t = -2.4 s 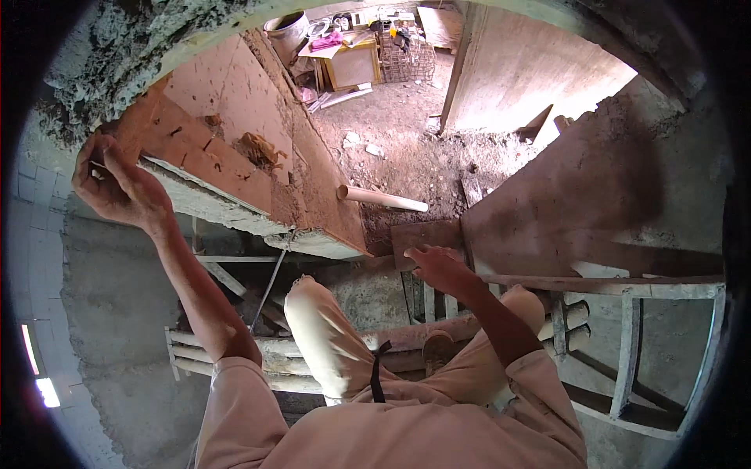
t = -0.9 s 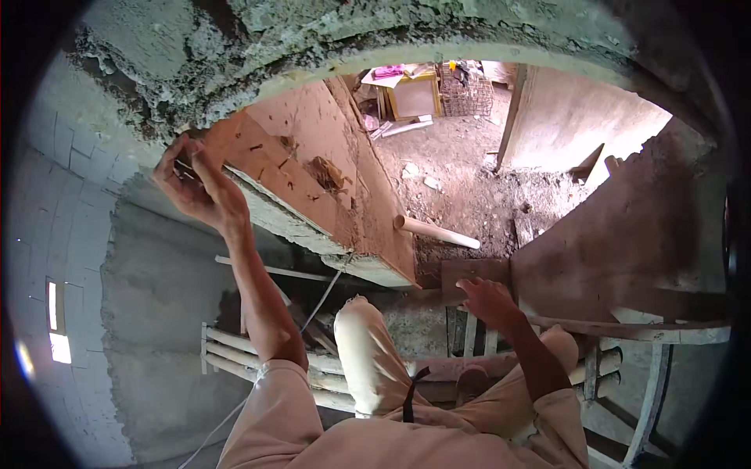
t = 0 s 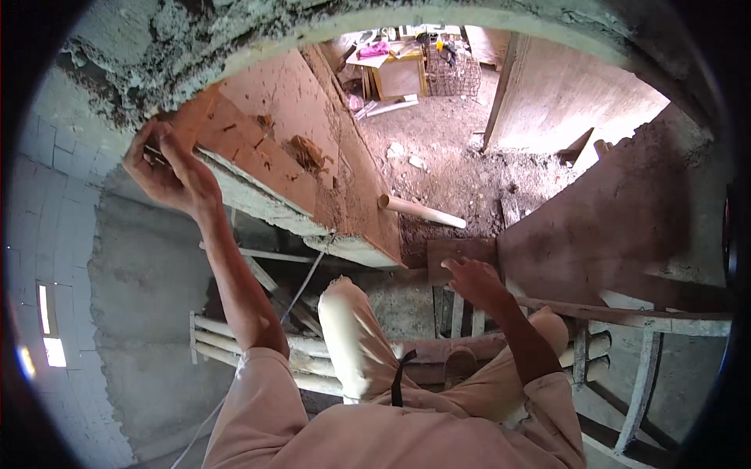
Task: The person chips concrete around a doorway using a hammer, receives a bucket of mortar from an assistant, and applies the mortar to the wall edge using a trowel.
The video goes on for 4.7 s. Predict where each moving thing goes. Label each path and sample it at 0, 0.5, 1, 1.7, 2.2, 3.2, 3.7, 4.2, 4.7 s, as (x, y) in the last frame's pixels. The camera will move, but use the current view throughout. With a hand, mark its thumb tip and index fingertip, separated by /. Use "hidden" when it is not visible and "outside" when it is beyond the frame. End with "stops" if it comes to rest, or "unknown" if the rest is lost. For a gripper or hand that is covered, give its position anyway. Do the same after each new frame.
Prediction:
left hand: (162, 129)/(151, 119) (162, 130)/(154, 119) (159, 131)/(151, 123) (156, 133)/(152, 124) (158, 131)/(150, 123) (172, 134)/(164, 121) (198, 124)/(195, 110) (179, 136)/(179, 121) (174, 127)/(167, 109)
right hand: (453, 283)/(447, 261) (455, 282)/(450, 261) (454, 282)/(449, 263) (451, 283)/(446, 265) (454, 278)/(448, 266) (576, 76)/(530, 38) (520, 6)/(513, 3) (490, 106)/(522, 63) (521, 328)/(562, 321)

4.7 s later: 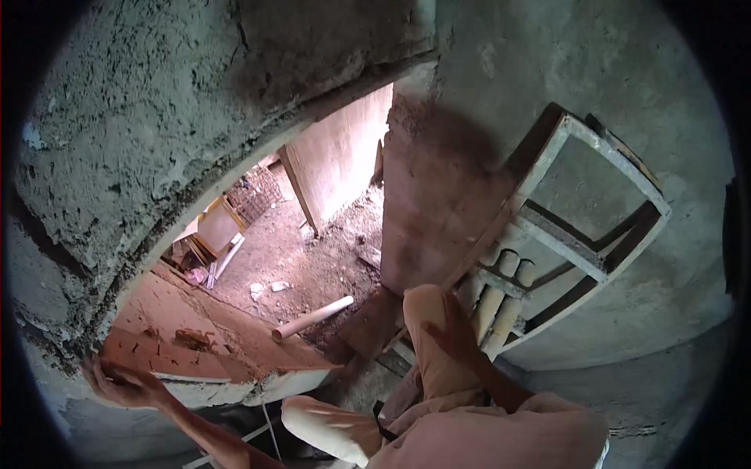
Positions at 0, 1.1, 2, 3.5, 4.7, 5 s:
right hand: (426, 323)/(448, 290) (415, 304)/(412, 288) (423, 322)/(423, 296) (350, 369)/(340, 358) stops

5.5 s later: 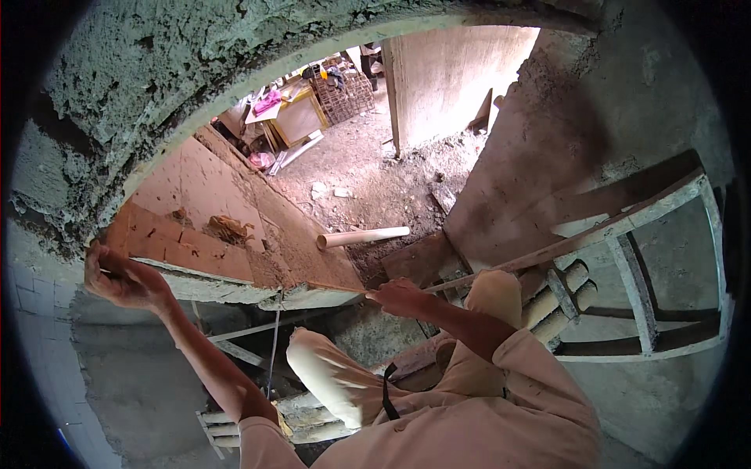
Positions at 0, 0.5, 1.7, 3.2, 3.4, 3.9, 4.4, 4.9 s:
claw hammer with wooden handle: hidden hidden hidden (725, 237) (725, 237) (725, 236) (688, 227) (670, 109)
left hand: (106, 249)/(99, 241) (103, 251)/(96, 242) (103, 255)/(95, 245) (107, 247)/(97, 239) (106, 261)/(107, 248) (116, 245)/(108, 236) (111, 251)/(104, 241) (125, 243)/(117, 226)
right hand: (384, 305)/(375, 294) (384, 306)/(376, 294) (380, 307)/(375, 302) (381, 281)/(370, 271) (557, 211)/(559, 189) unknown

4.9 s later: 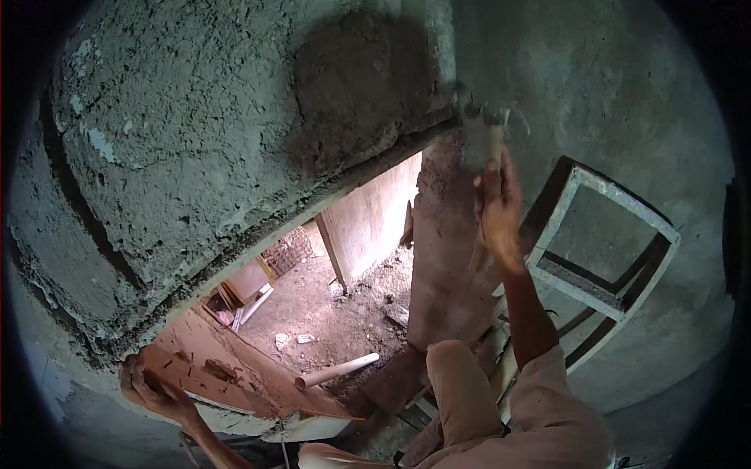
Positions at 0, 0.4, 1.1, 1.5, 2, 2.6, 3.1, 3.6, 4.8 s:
claw hammer with wooden handle: (493, 164) (440, 162) (446, 167) (466, 169) (391, 267) (404, 352) (383, 368) (379, 378) (371, 371)
right hand: (489, 157)/(490, 140) (441, 144)/(446, 122) (441, 155)/(444, 136) (470, 146)/(462, 146) (397, 265)/(389, 265) (402, 348)/(399, 350) (388, 377)/(385, 353) (386, 387)/(380, 368) (382, 386)/(376, 370)

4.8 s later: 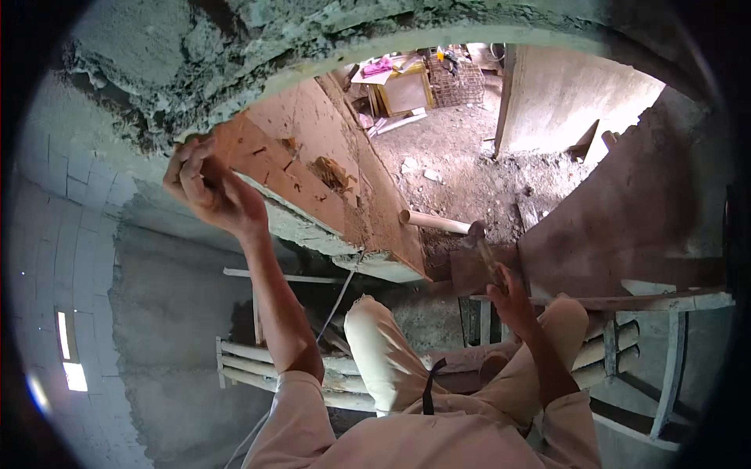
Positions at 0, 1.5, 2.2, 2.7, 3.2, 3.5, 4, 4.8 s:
claw hammer with wooden handle: (489, 260) (416, 254) (370, 226) (396, 235) (184, 143) (146, 146) (144, 222) (132, 251)
left hand: (204, 155)/(210, 132) (213, 148)/(213, 142) (228, 142)/(224, 132) (219, 146)/(221, 140) (249, 136)/(210, 127) (246, 132)/(224, 128) (248, 138)/(224, 129) (253, 135)/(227, 127)
right hand: (488, 285)/(494, 264) (418, 275)/(416, 262) (368, 242)/(363, 239) (410, 264)/(410, 240) (251, 208)/(202, 140) (204, 147)/(140, 128) (200, 178)/(141, 224) (160, 203)/(133, 238)

